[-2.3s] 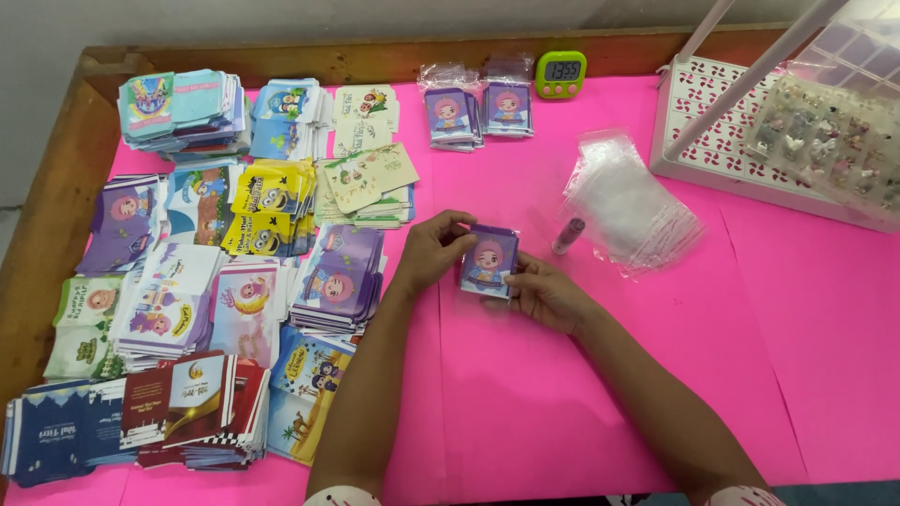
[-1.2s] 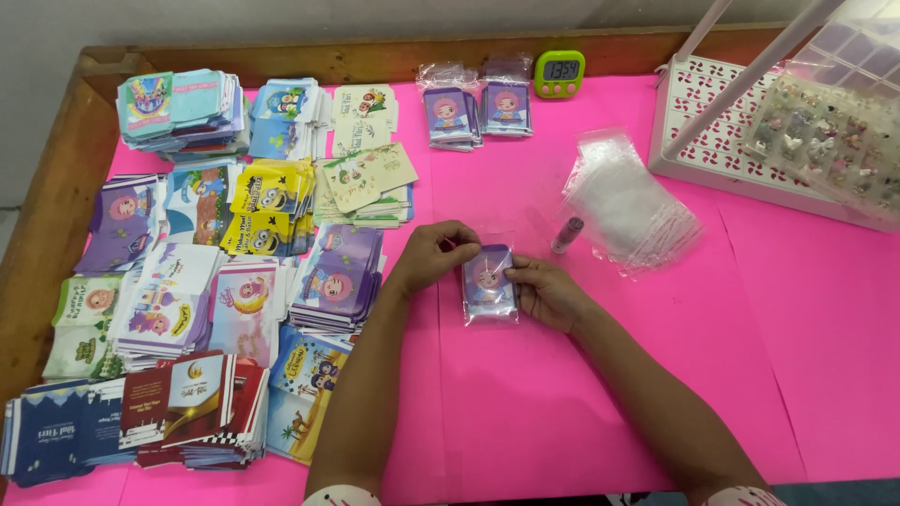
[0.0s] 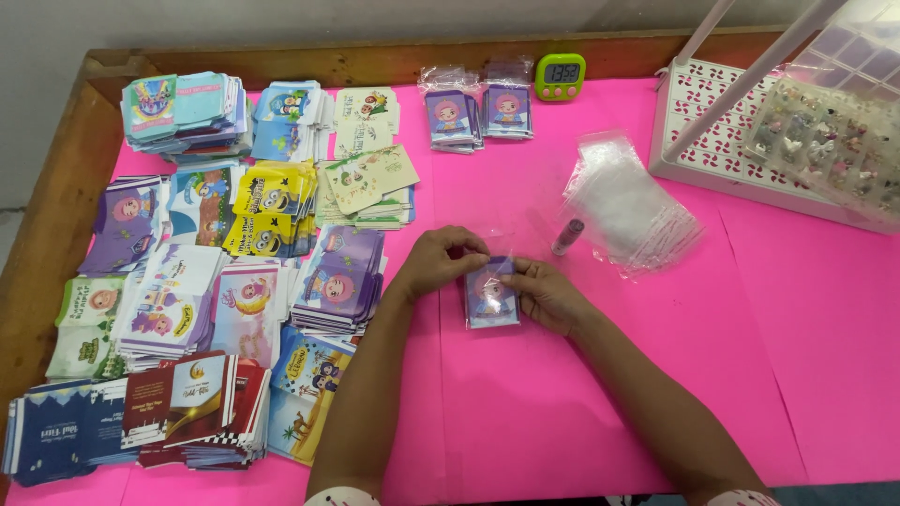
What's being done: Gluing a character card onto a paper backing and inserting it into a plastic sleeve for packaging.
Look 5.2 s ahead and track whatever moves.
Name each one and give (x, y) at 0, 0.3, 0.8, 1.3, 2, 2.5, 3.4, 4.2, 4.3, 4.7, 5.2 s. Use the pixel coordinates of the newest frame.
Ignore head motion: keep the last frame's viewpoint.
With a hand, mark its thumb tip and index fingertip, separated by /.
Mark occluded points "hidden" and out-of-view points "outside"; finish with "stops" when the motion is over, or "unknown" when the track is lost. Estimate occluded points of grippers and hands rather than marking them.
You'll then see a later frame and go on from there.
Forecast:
purple character cards in clear sleeve: (491, 291) (488, 287) (490, 286) (490, 286) (488, 283) (489, 250) (494, 218) (518, 116) (520, 106) (509, 106) (509, 102)
left hand: (487, 261)/(486, 254) (485, 252)/(482, 245) (486, 260)/(488, 250) (486, 264)/(489, 251) (484, 256)/(487, 247) (467, 237)/(461, 198) (478, 241)/(466, 193) (497, 133)/(503, 141) (508, 124)/(508, 128) (526, 136)/(505, 114) (515, 141)/(505, 109)
right hand: (496, 282)/(485, 263) (487, 296)/(481, 275) (490, 290)/(483, 270) (491, 283)/(482, 267) (493, 288)/(483, 267) (500, 277)/(496, 257) (509, 260)/(510, 236) (490, 293)/(481, 289) stops

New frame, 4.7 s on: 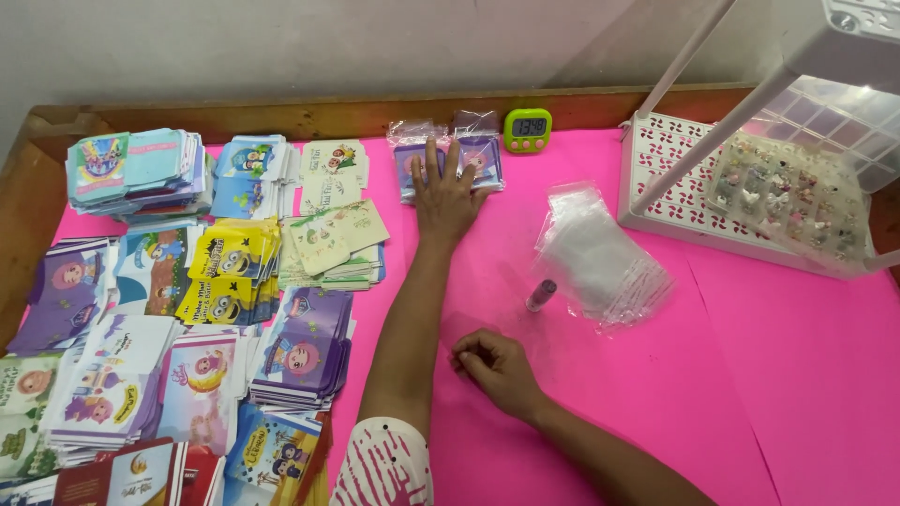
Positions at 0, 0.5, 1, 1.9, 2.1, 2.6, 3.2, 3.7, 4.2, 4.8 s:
left hand: (493, 189)/(471, 167) (483, 193)/(471, 163) (487, 190)/(481, 171) (488, 198)/(477, 155) (490, 194)/(474, 154) (490, 189)/(459, 173) (494, 188)/(471, 180) (431, 161)/(398, 141) stops

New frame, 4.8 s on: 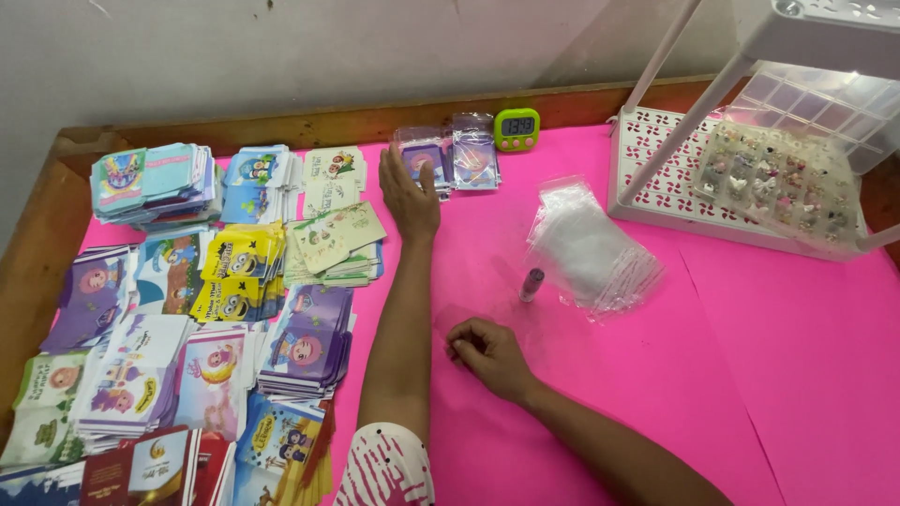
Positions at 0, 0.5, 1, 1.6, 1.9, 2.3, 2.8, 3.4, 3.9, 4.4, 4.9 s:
purple glue stick: (532, 284) (532, 284) (532, 284) (527, 283) (527, 283) (526, 285) (519, 276) (507, 291) (525, 286) (520, 285) (513, 286)
purple envelope blank with white back: (308, 330) (308, 330) (300, 334) (292, 336) (300, 329) (389, 288) (449, 293) (451, 292) (450, 294) (452, 292) (454, 289)
left hand: (426, 162)/(390, 143) (433, 216)/(399, 192) (345, 286)/(344, 286) (322, 305)/(330, 302) (316, 302)/(322, 298) (400, 290)/(387, 290) (428, 272)/(418, 249) (435, 273)/(420, 236) (455, 338)/(450, 268) (454, 355)/(460, 279) (459, 340)/(460, 283)
right hand: (458, 342)/(446, 339) (470, 325)/(463, 321) (517, 304)/(557, 277) (514, 294)/(554, 259) (516, 293)/(552, 259) (517, 290)/(546, 263) (519, 292)/(527, 267) (511, 289)/(521, 275) (519, 295)/(544, 271) (510, 290)/(543, 261) (503, 294)/(534, 264)

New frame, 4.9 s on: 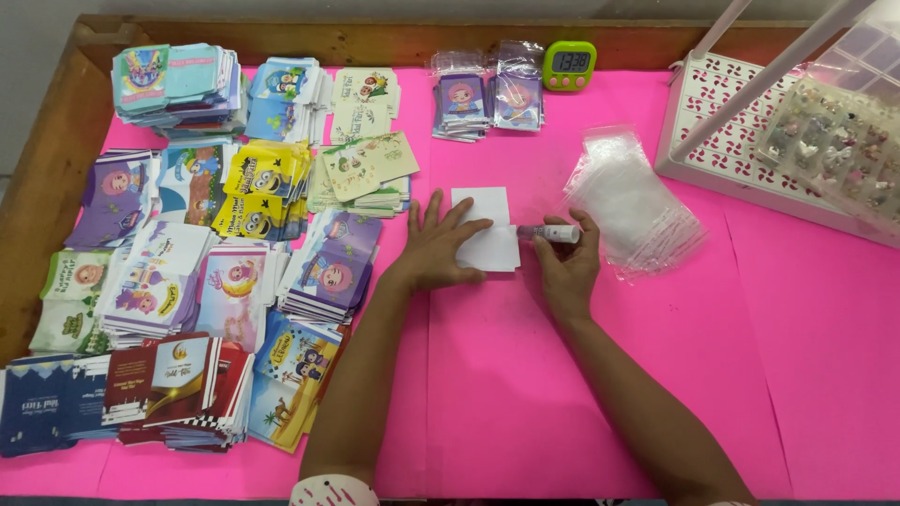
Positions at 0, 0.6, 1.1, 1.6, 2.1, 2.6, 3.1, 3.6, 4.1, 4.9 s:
purple glue stick: (547, 233) (552, 229) (539, 224) (525, 218) (522, 218) (527, 235) (528, 250) (521, 257) (482, 268) (491, 266)
left hand: (484, 282)/(490, 226) (438, 209)/(446, 186) (455, 224)/(468, 209) (474, 231)/(477, 214) (480, 234)/(482, 213) stops
right hand: (535, 241)/(572, 212) (548, 236)/(581, 207) (531, 230)/(561, 212) (522, 226)/(540, 199) (520, 224)/(530, 197) (528, 244)/(535, 212) (522, 259)/(533, 229) (520, 267)/(536, 236) (487, 278)/(496, 249) (494, 279)/(492, 248)

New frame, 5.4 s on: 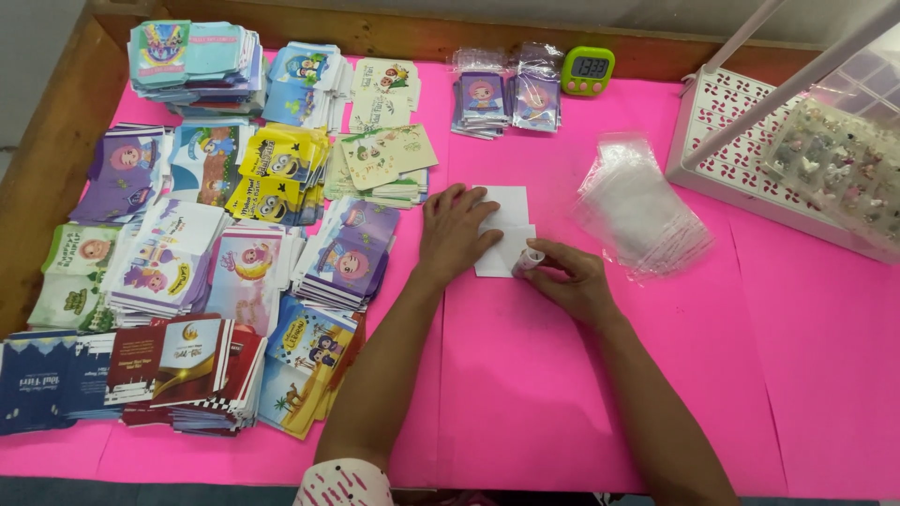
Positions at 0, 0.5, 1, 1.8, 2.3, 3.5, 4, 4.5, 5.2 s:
purple glue stick: (527, 261) (544, 262) (564, 262) (585, 216) (576, 220) stops
left hand: (498, 233)/(496, 209) (497, 233)/(495, 209) (495, 233)/(494, 210) (493, 233)/(490, 208) (492, 234)/(489, 210) (506, 233)/(526, 232) (505, 239)/(521, 241) (503, 234)/(521, 234) (508, 246)/(525, 253)
right hand: (525, 274)/(531, 242) (539, 273)/(543, 243) (553, 268)/(578, 260) (577, 227)/(628, 196) (564, 232)/(608, 198) (536, 269)/(541, 264) (529, 273)/(532, 268) (525, 278)/(520, 277) (525, 281)/(519, 278)

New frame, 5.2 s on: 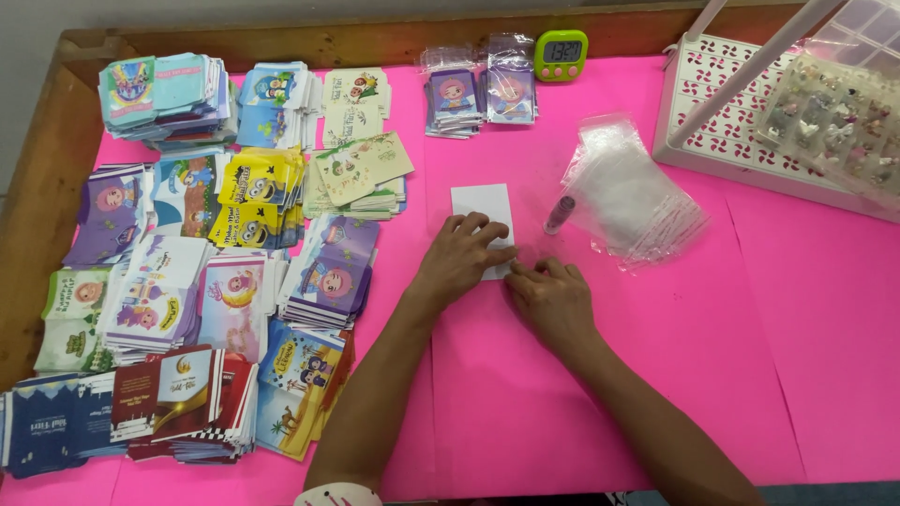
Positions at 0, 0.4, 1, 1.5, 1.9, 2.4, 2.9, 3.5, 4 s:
left hand: (493, 248)/(512, 253) (496, 253)/(513, 254) (501, 263)/(511, 270) (510, 273)/(507, 270) (507, 265)/(509, 250) (501, 271)/(504, 226) (485, 276)/(486, 216) (477, 281)/(473, 200) (484, 252)/(466, 187)
right hand: (515, 281)/(509, 279) (519, 290)/(510, 281) (522, 283)/(524, 267) (519, 277)/(522, 268) (518, 268)/(525, 259) (528, 278)/(516, 271) stops

